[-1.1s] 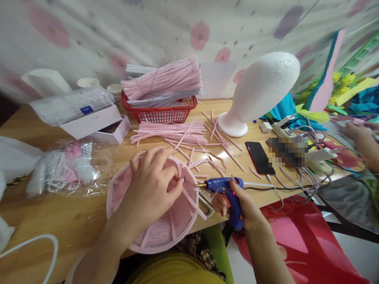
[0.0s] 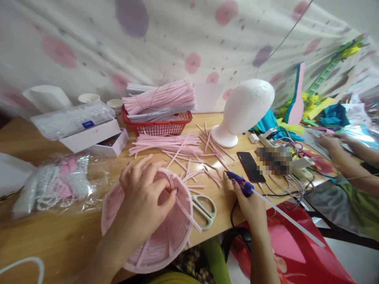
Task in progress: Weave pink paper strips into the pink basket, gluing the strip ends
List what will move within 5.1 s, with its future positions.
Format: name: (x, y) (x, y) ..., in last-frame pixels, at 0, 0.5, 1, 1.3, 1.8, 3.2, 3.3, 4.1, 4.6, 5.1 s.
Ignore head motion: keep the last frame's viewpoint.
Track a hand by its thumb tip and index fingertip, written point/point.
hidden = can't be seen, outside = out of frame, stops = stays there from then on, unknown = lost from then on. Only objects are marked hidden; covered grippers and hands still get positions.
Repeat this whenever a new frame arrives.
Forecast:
left hand: (169, 185)/(166, 194) (170, 187)/(166, 199) (159, 185)/(159, 197) (159, 187)/(158, 199) (157, 186)/(156, 199) (122, 205)/(114, 198) (119, 205)/(111, 199) (119, 225)/(123, 220) (120, 227)/(124, 221) (123, 232)/(122, 224)
right hand: (233, 181)/(234, 189) (191, 222)/(203, 223) (188, 216)/(187, 218) (198, 217)/(193, 220) (202, 197)/(196, 195) (181, 188)/(174, 188) (181, 188)/(175, 188) (183, 202)/(179, 200) stops

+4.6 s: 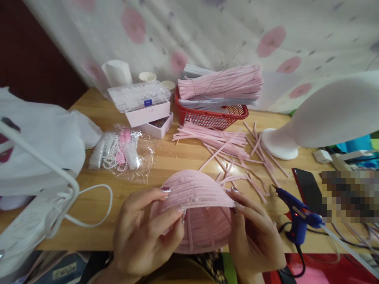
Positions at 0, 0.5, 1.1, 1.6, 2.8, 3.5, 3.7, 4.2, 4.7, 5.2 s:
left hand: (168, 210)/(177, 209) (168, 215)/(174, 211) (173, 212)/(173, 209) (188, 200)/(177, 188) (167, 208)/(180, 197) (164, 209)/(169, 190) (164, 204)/(167, 183) (158, 219)/(164, 189) (149, 198)/(148, 203) (103, 179)/(111, 199)
right hand: (232, 209)/(231, 208) (231, 209)/(232, 209) (224, 211)/(226, 209) (219, 211)/(223, 211) (227, 201)/(231, 202) (229, 197)/(233, 199) (230, 196)/(234, 197) (232, 198)/(231, 193) (227, 198)/(229, 191) (234, 191)/(234, 186)

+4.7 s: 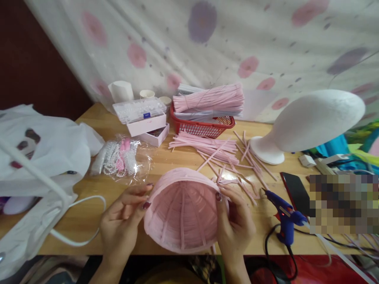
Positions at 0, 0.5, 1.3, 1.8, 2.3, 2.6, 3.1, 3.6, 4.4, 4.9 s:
pink woven basket: (184, 210) (188, 208) (196, 200) (191, 201) (190, 199) (188, 198) (187, 200) (182, 205) (197, 188) (184, 195)
left hand: (145, 198)/(144, 203) (107, 176)/(111, 198) (137, 183)/(137, 166) (157, 190)/(161, 171) (155, 182)/(157, 177) (154, 192)/(153, 190) (142, 183)/(144, 179) (158, 173)/(166, 155) (167, 160)/(175, 167) (156, 167)/(168, 174)
right hand: (217, 198)/(218, 192) (222, 191)/(222, 187) (226, 184)/(226, 180) (223, 185)/(223, 181) (222, 185)/(223, 182) (221, 186)/(221, 182) (221, 189)/(223, 185) (218, 186)/(217, 185) (233, 163)/(228, 165) (200, 168)/(198, 170)

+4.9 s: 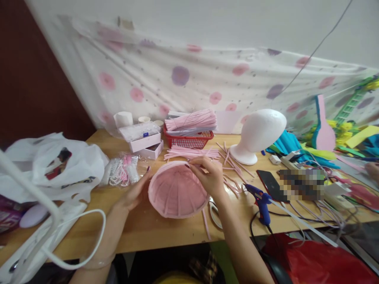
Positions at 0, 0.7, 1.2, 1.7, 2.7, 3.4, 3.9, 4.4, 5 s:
pink woven basket: (179, 189) (172, 192) (172, 190) (171, 191) (172, 190) (174, 190) (173, 191) (174, 191) (177, 191)
left hand: (156, 169)/(166, 179) (168, 203)/(160, 176) (164, 201)/(158, 178) (165, 201)/(158, 178) (167, 203)/(159, 176) (163, 201)/(158, 170) (163, 202)/(155, 169) (171, 198)/(157, 166) (174, 191)/(163, 166)
right hand: (189, 166)/(187, 167) (192, 188)/(189, 186) (192, 189)/(189, 188) (190, 192)/(188, 191) (191, 189)/(187, 187) (196, 187)/(194, 186) (196, 187)/(194, 187) (195, 188)/(193, 187) (194, 191)/(192, 189)

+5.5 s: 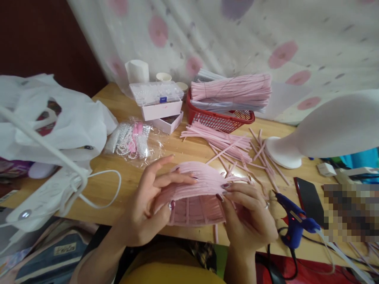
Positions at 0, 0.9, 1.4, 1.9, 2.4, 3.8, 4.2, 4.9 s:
pink woven basket: (192, 193) (191, 195) (194, 193) (190, 192) (188, 190) (197, 178) (201, 179) (206, 178)
scissors with pale green handles: hidden hidden hidden (263, 222) (263, 222) hidden (261, 235) (262, 223)
left hand: (171, 199)/(173, 159) (183, 211)/(187, 168) (169, 208)/(188, 204) (191, 192)/(184, 188) (212, 224)/(206, 200) (198, 158)/(196, 161) (207, 160)/(205, 165) (218, 173)/(219, 180)
right hand: (223, 193)/(224, 198) (216, 201)/(218, 206) (220, 199)/(226, 200) (216, 206)/(212, 200) (239, 214)/(222, 197) unknown

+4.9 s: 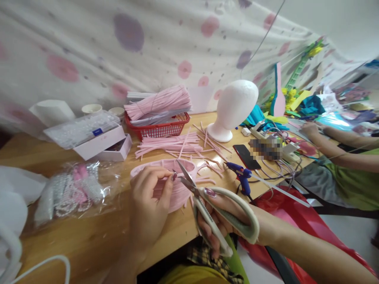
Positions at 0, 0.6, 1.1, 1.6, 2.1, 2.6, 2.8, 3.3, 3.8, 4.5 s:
pink woven basket: (166, 183) (167, 182) (170, 180) (166, 182) (166, 182) (164, 183) (168, 188) (170, 213) (170, 196) (166, 194)
scissors with pale green handles: (200, 194) (205, 200) (212, 207) (214, 182) (219, 186) stops
left hand: (169, 175)/(172, 179) (175, 179)/(179, 184) (166, 180)/(169, 181) (155, 183)/(155, 181) (95, 190)/(94, 193) (145, 197)/(150, 196) (178, 216)/(177, 214) (153, 189)/(145, 168) (166, 211)/(163, 183) (88, 196)/(112, 235)
right hand: (202, 189)/(203, 226) (196, 211)/(204, 213) (200, 225)/(215, 214) (215, 188)/(216, 189) (188, 189)/(201, 166) (190, 186)/(194, 169) (199, 190)/(199, 175) (194, 190)/(184, 181) (193, 185)/(186, 179) (191, 172)/(185, 169)

